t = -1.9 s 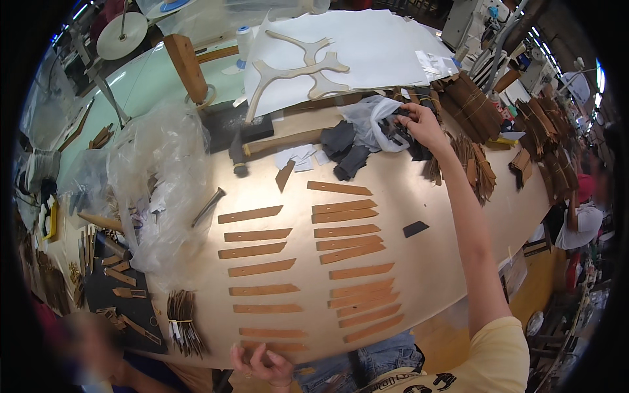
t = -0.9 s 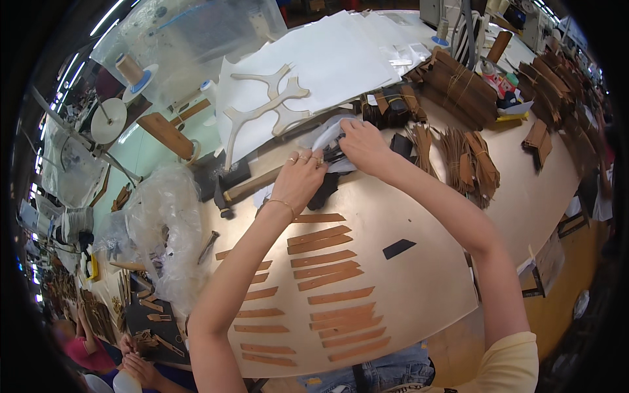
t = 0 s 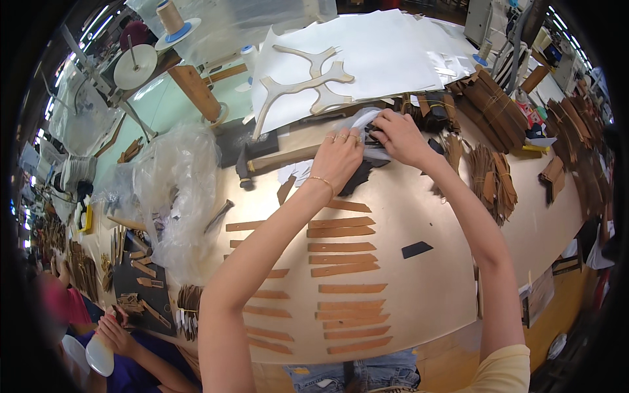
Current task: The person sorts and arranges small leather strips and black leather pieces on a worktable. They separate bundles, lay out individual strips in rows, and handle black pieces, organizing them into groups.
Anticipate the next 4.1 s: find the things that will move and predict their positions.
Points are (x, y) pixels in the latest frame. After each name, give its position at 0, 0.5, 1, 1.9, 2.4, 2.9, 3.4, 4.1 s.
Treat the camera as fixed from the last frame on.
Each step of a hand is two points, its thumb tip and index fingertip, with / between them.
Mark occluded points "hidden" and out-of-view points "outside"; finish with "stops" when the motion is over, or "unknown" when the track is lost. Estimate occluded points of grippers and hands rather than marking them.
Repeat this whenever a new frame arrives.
small white plastic bag of black strips: (366, 133) (378, 133) (382, 141) stops
small black strip: hidden (392, 114) (449, 187) (427, 281) (446, 268) (415, 253) stops
left hand: (348, 155)/(352, 146) (357, 147)/(358, 140) (382, 195)/(382, 170) (355, 349)/(354, 330) (312, 318)/(293, 285) (338, 323)/(335, 302) (384, 291)/(384, 273) (396, 250)/(394, 249)
right hand: (376, 134)/(376, 128) (387, 113)/(386, 115) (455, 183)/(444, 183) (438, 289)/(434, 286) (450, 279)/(440, 278) (429, 263)/(430, 257) (429, 276)/(435, 260) (422, 229)/(425, 225)

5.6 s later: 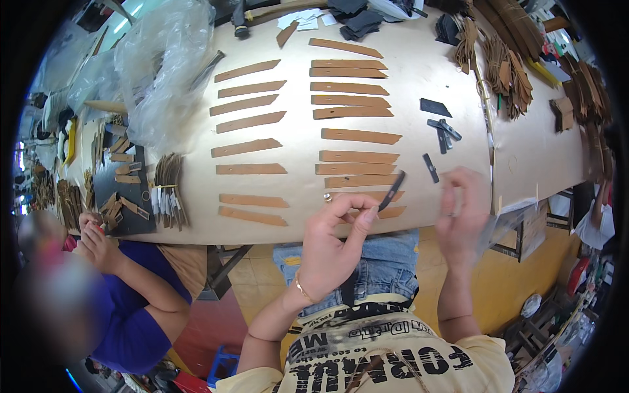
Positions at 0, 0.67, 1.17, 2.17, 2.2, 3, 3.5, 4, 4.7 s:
small black strip: (391, 192) (393, 207) (359, 191) (354, 155) (353, 154) (351, 144) (341, 140) (342, 134) (413, 56)
small black strip: hidden hidden hidden (366, 170) (365, 168) (368, 151) (348, 148) (341, 137) (431, 71)
left hand: (375, 211)/(375, 208) (361, 235)/(366, 223) (341, 216)/(343, 207) (345, 190)/(346, 180) (345, 187)/(346, 178) (347, 180)/(344, 171) (348, 174)/(346, 166) (349, 165)/(345, 159) (411, 76)/(409, 72)
right hand: (442, 188)/(444, 179) (391, 215)/(412, 174) (369, 218)/(372, 204) (364, 194)/(364, 183) (364, 193)/(364, 181) (365, 181)/(365, 169) (364, 177)/(366, 167) (365, 171)/(366, 164) (451, 93)/(457, 92)

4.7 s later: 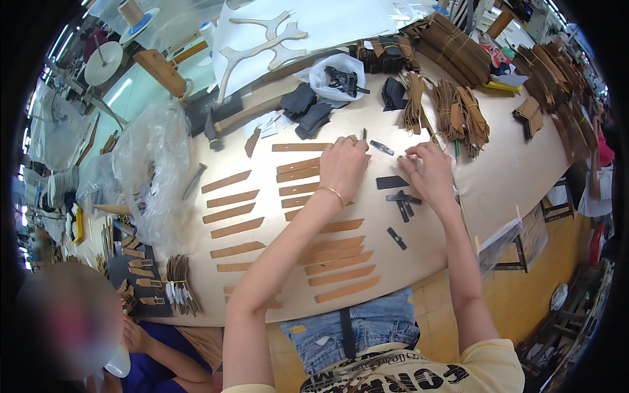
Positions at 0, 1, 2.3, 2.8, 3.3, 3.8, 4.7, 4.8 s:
black angled leather piece: (391, 182) (391, 181) (415, 159) stops
small black strip: (403, 198) (405, 212) (386, 201) (379, 205) (356, 201) (376, 160) stops
small black strip: hidden hidden (387, 201) (381, 205) (381, 210) (392, 168) stops
small black strip: (402, 208) (402, 208) (402, 208) (402, 208) (402, 208) (402, 208) (389, 232) (390, 232)
left hand: (366, 155)/(364, 151) (382, 188)/(385, 176) (372, 227)/(377, 209) (370, 232)/(375, 213) (343, 212)/(345, 203) (371, 186)/(370, 174) (378, 244)/(381, 233) (379, 248)/(383, 236)
right hand: (407, 158)/(413, 154) (411, 215)/(411, 211) (384, 228)/(387, 219) (381, 229)/(383, 222) (394, 225)/(395, 221) (417, 181)/(424, 181) (390, 240)/(396, 233) (390, 239)/(396, 233)

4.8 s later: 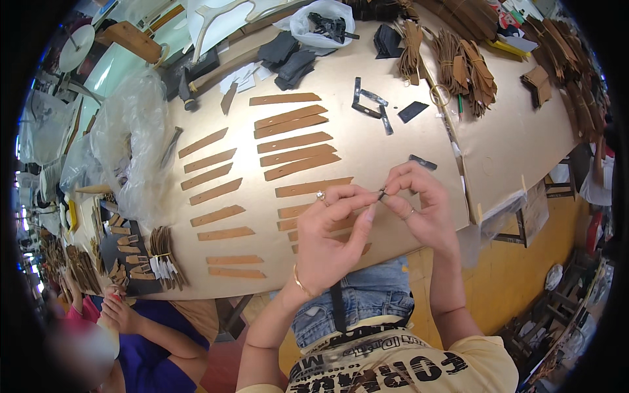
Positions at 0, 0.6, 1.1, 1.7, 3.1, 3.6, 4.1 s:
small black strip: (381, 195) (382, 194) (383, 192) (381, 190) (390, 171) (398, 106) (398, 106)
small black strip: (379, 196) (372, 187) (369, 188) (365, 187) (353, 168) (368, 138) (386, 153)
left hand: (369, 213)/(374, 198) (370, 210)/(374, 196) (369, 212)/(373, 196) (367, 207)/(369, 194) (333, 173)/(333, 163) (361, 150)/(362, 139) (381, 166)/(387, 154)
right hand: (383, 203)/(389, 196) (387, 208)/(388, 201) (384, 210)/(385, 203) (381, 207)/(383, 201) (411, 181)/(412, 181) (398, 153)/(400, 151) (399, 165)/(399, 159)

